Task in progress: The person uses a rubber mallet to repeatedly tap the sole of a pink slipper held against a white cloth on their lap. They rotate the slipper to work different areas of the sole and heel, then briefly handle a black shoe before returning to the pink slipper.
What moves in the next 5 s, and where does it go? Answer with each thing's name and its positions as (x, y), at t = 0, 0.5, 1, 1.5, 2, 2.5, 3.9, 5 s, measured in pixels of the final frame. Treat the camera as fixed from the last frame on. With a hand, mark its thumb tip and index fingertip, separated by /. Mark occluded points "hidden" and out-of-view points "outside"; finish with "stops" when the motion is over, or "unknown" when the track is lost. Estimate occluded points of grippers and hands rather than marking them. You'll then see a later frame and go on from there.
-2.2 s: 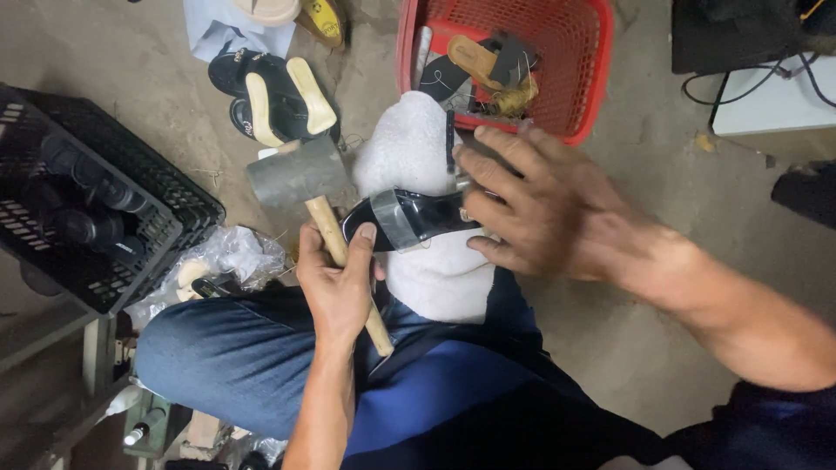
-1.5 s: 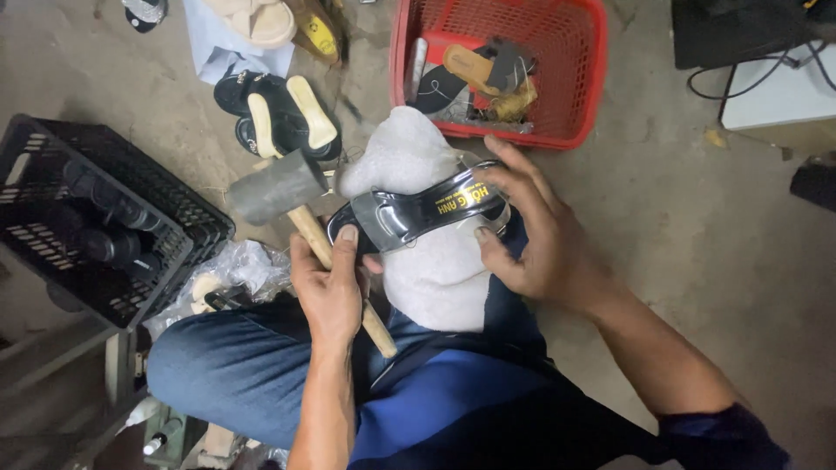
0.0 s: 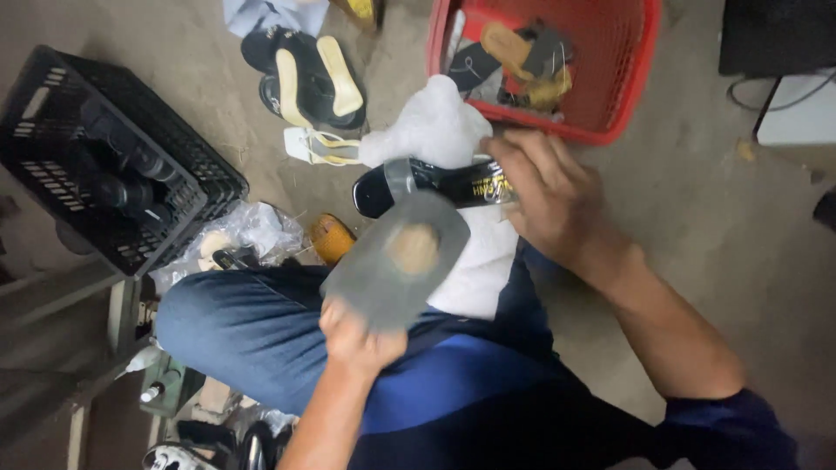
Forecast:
gray rubber mallet with wooden handle: (396, 261) (424, 202) (410, 208) (382, 248) (391, 199) (376, 187) (408, 176) (384, 201)
black heeled sandal with pink sole: (438, 183) (415, 182) (458, 175) (473, 191) (475, 197) (484, 156) (475, 141) (474, 152)
left hand: (388, 291)/(394, 266) (400, 250)/(400, 213) (379, 254)/(383, 245) (361, 284)/(362, 262) (373, 238)/(374, 216) (349, 236)/(360, 258) (370, 226)/(366, 257) (353, 249)/(347, 283)
right hand: (521, 176)/(486, 143) (521, 193)/(481, 156) (511, 226)/(483, 187) (541, 239)/(505, 203) (544, 220)/(522, 176) (516, 140)/(519, 106) (491, 121)/(503, 106) (502, 118)/(491, 109)

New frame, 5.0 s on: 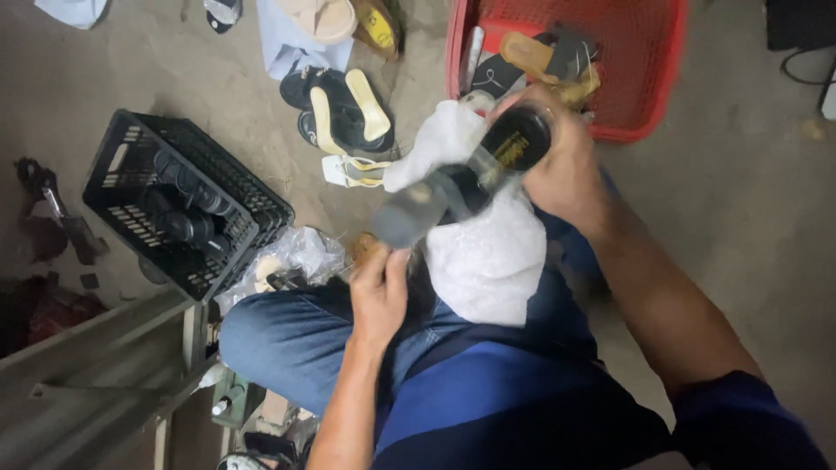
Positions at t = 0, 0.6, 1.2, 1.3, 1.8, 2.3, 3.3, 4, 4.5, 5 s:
gray rubber mallet with wooden handle: (409, 217) (422, 215) (401, 214) (384, 222) (445, 205) (440, 237) (397, 266) (394, 237) (453, 239) (451, 218)
black heeled sandal with pink sole: (487, 163) (485, 164) (491, 170) (494, 168) (516, 175) (457, 186) (434, 176) (437, 188) (511, 197) (514, 201)
left hand: (384, 264)/(380, 296) (411, 250)/(410, 278) (393, 257)/(397, 256) (386, 257)/(396, 281) (428, 254)/(433, 248) (400, 273)/(413, 271) (370, 272)/(364, 287) (427, 265)/(405, 259) (479, 271)/(453, 253) (496, 251)/(476, 244)
right hand: (512, 128)/(499, 121) (505, 124)/(508, 114) (487, 154)/(496, 142) (484, 160)/(491, 146) (467, 220)/(462, 198) (446, 188)/(432, 159) (469, 184)/(434, 168) (464, 194)/(460, 143) (536, 185)/(565, 155) (516, 194)/(538, 138)

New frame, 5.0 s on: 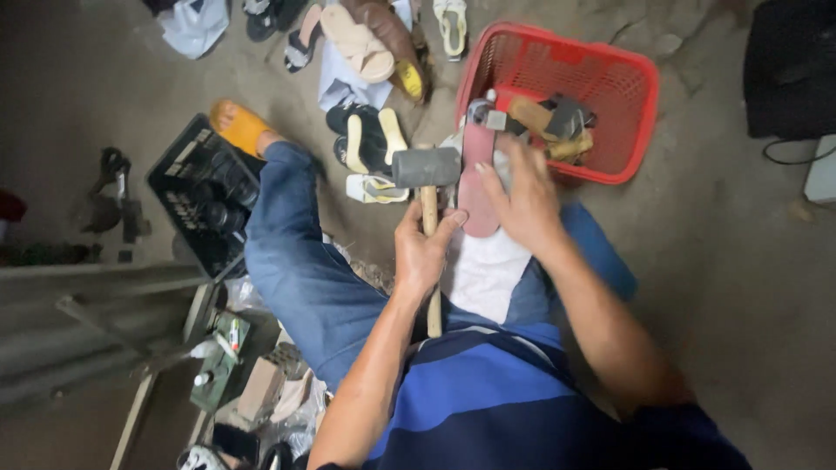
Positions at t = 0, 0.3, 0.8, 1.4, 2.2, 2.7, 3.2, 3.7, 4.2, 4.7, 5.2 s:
gray rubber mallet with wooden handle: (428, 180) (403, 184) (438, 205) (466, 202) (444, 219) (427, 212) (437, 197) (406, 161) (381, 169) (343, 159) (355, 168)
black heeled sandal with pink sole: (479, 172) (471, 161) (468, 138) (505, 156) (504, 170) (495, 160) (489, 153) (476, 144) (436, 151) (396, 143) (411, 159)
left hand: (460, 211)/(448, 208) (395, 212)/(389, 238) (418, 226)/(417, 199) (443, 226)/(446, 200) (423, 247)/(425, 215) (408, 226)/(413, 208) (417, 216)/(425, 218) (403, 185)/(400, 214) (372, 188)/(369, 216) (337, 184)/(344, 209) (350, 190)/(361, 217)
right hand: (481, 165)/(503, 126) (489, 159)/(480, 133) (471, 158)/(475, 142) (489, 116)/(518, 86) (506, 130)/(517, 93) (493, 122)/(495, 90) (472, 123)/(459, 78) (443, 128)/(430, 83) (421, 125)/(394, 86) (369, 124)/(346, 98) (382, 131)/(364, 104)

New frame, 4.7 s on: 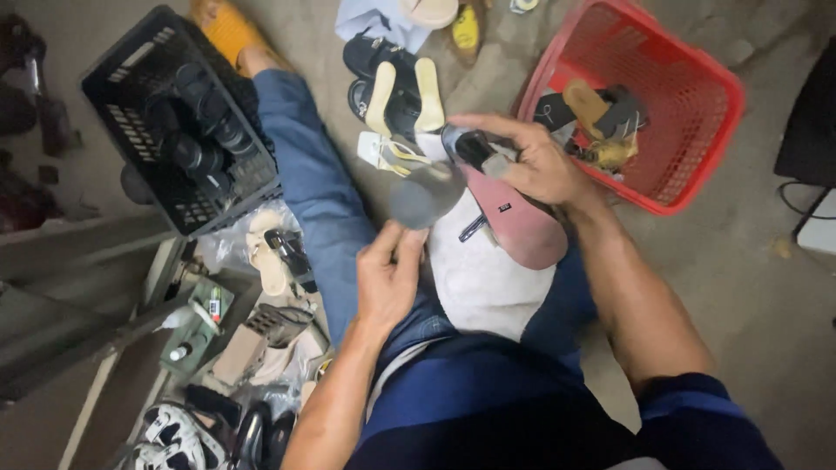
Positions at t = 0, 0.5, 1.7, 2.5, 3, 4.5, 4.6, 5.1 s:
gray rubber mallet with wooden handle: (425, 197) (437, 209) (465, 233) (440, 268) (437, 246) (437, 221) (431, 228) (444, 245)
black heeled sandal with pink sole: (504, 200) (517, 221) (495, 173) (497, 176) (521, 214) (505, 197) stops
left hand: (415, 229)/(420, 261) (428, 237)/(436, 270) (435, 272)/(433, 285) (431, 302)/(424, 315) (427, 273)/(424, 285) (431, 264)/(430, 246) (431, 271)/(427, 250) (445, 279)/(452, 271)
right hand: (472, 165)/(447, 121) (488, 179)/(470, 137) (497, 133)/(493, 93) (505, 126)/(522, 116) (552, 207)/(582, 175) (522, 247)/(533, 207) (523, 251)/(533, 209) (526, 260)/(529, 209)

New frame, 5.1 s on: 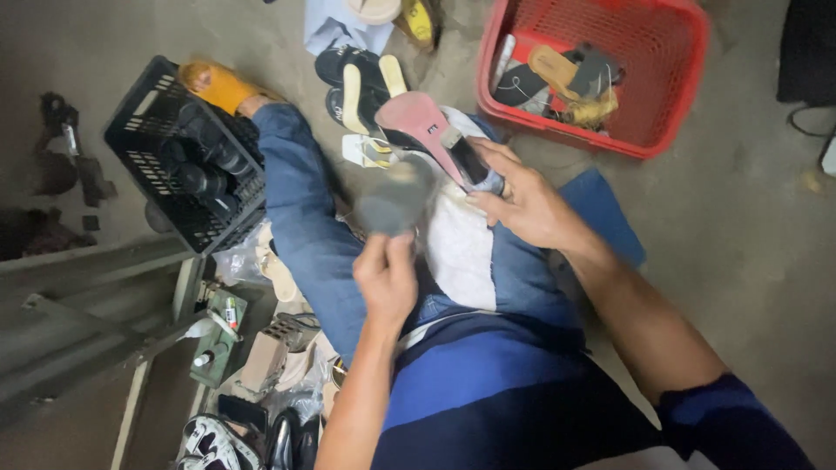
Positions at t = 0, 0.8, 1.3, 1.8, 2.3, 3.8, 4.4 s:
gray rubber mallet with wooden handle: (396, 200) (406, 206) (422, 182) (429, 175) (419, 157) (393, 135) (399, 163)
black heeled sandal with pink sole: (435, 137) (428, 135) (440, 128) (452, 129) (457, 135) (496, 167) (511, 166)
left hand: (402, 232)/(409, 225) (403, 237)/(411, 241) (412, 217)/(413, 210) (415, 217)/(417, 208) (407, 196)/(407, 175) (391, 168)/(404, 178) (390, 199)/(403, 209)
right hand: (469, 197)/(463, 147) (462, 192)/(463, 147) (462, 176)/(471, 128) (474, 175)/(481, 127) (487, 179)/(489, 132) (526, 201)/(524, 152) (537, 203)/(540, 158)

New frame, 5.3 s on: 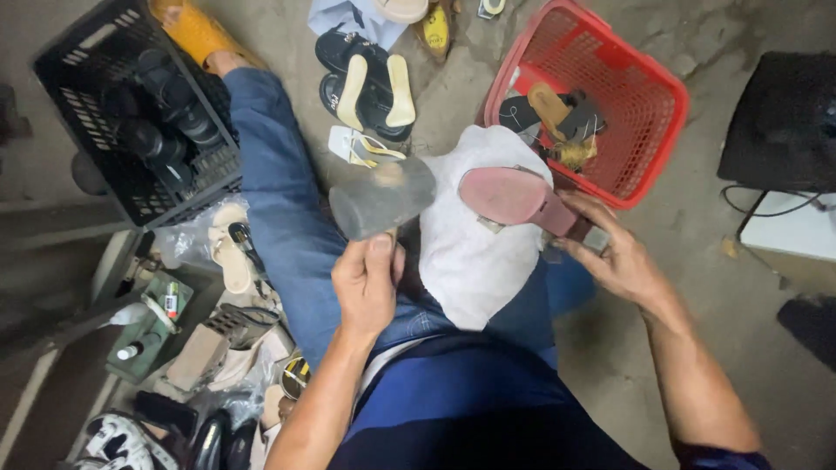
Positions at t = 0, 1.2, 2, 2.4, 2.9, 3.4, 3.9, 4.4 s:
gray rubber mallet with wooden handle: (383, 200) (511, 181) (466, 292) (550, 312) (461, 252) (424, 168) (466, 142) (402, 166)
black heeled sandal with pink sole: (529, 204) (517, 202) (505, 198) (597, 187) (541, 202) (510, 205) (509, 200) (515, 191)
left hand: (400, 235)/(409, 262) (493, 219)/(479, 184) (466, 310)/(459, 273) (545, 321)/(540, 304) (445, 287)/(444, 284) (424, 219)/(434, 213) (452, 196)/(447, 169) (392, 208)/(399, 204)
right hand: (560, 243)/(559, 197) (535, 241)/(532, 191) (529, 240)/(538, 193) (611, 238)/(626, 205) (572, 250)/(595, 210) (539, 240)/(544, 201) (540, 236)/(546, 196) (537, 229)/(553, 189)

